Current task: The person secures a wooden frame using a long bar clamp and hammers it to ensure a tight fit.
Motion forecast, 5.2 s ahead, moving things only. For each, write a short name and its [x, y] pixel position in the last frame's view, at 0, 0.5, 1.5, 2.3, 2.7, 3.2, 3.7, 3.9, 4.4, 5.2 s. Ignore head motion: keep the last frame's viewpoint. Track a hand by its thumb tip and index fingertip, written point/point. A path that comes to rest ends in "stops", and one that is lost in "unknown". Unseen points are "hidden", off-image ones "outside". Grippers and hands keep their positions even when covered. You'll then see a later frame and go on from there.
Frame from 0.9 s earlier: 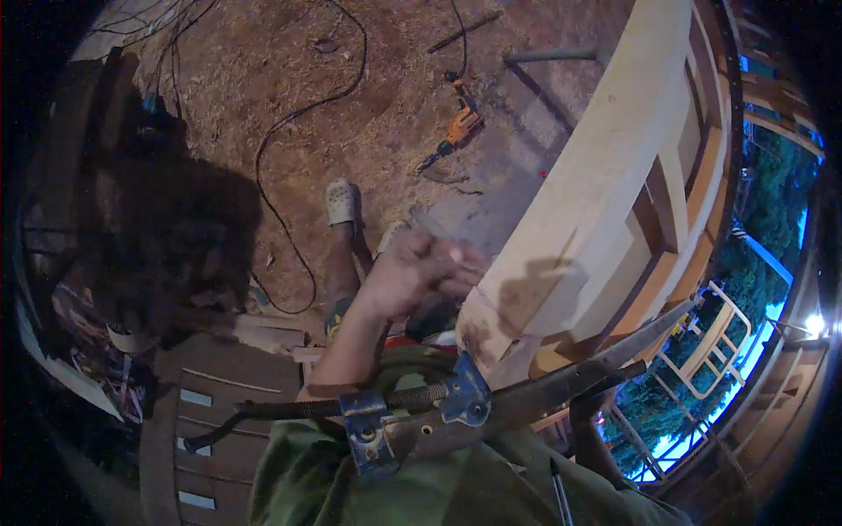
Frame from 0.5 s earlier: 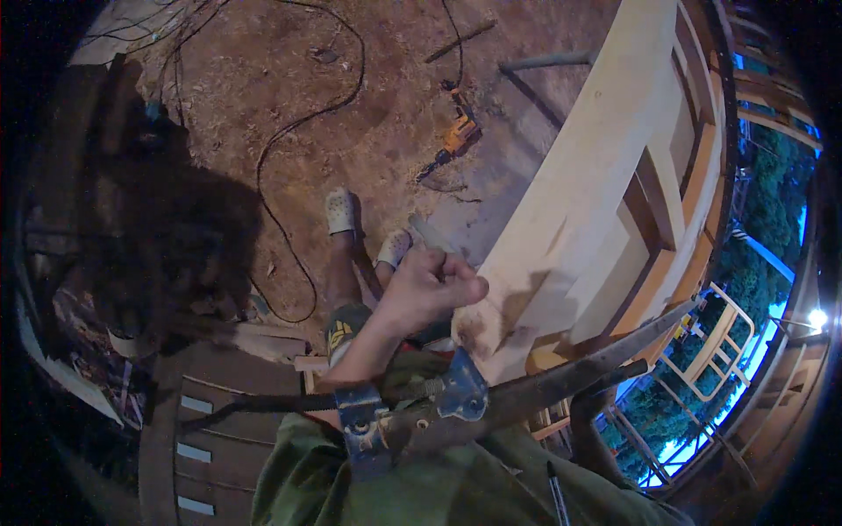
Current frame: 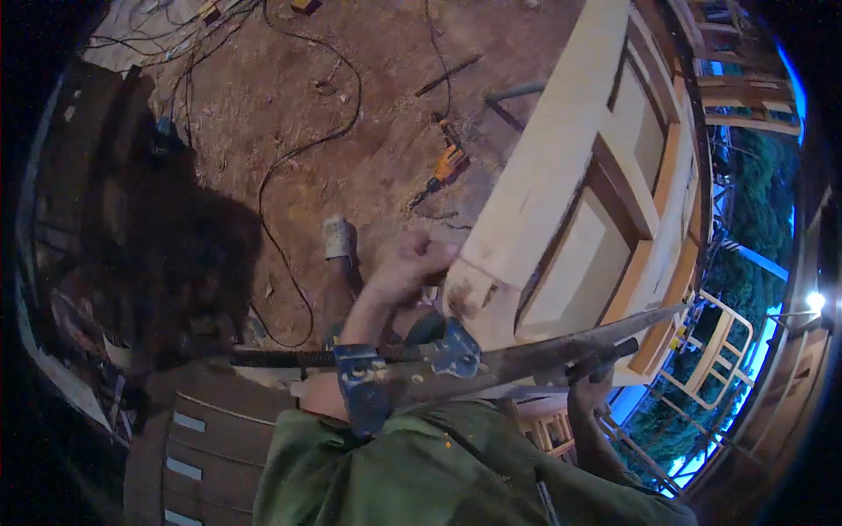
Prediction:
claw hammer with dark handle: [592, 362] [585, 339] [579, 323] [575, 333] [563, 352] [557, 380] [545, 427] [538, 435] [553, 379] [575, 361]
left hand: [455, 243]/[455, 254] [367, 277]/[373, 279] [410, 320]/[396, 308] [359, 293]/[350, 284] [181, 386]/[187, 376] [440, 332]/[408, 285] [406, 349]/[376, 345] [409, 344]/[376, 345] [409, 310]/[379, 285] [404, 195]/[410, 206]
right hand: [582, 362]/[592, 353] [576, 357]/[585, 346] [570, 340]/[589, 325] [560, 354]/[581, 334] [558, 366]/[578, 349] [555, 380]/[574, 369] [553, 406]/[564, 400] [551, 412]/[558, 407] [554, 376]/[573, 367] [567, 366]/[581, 355]

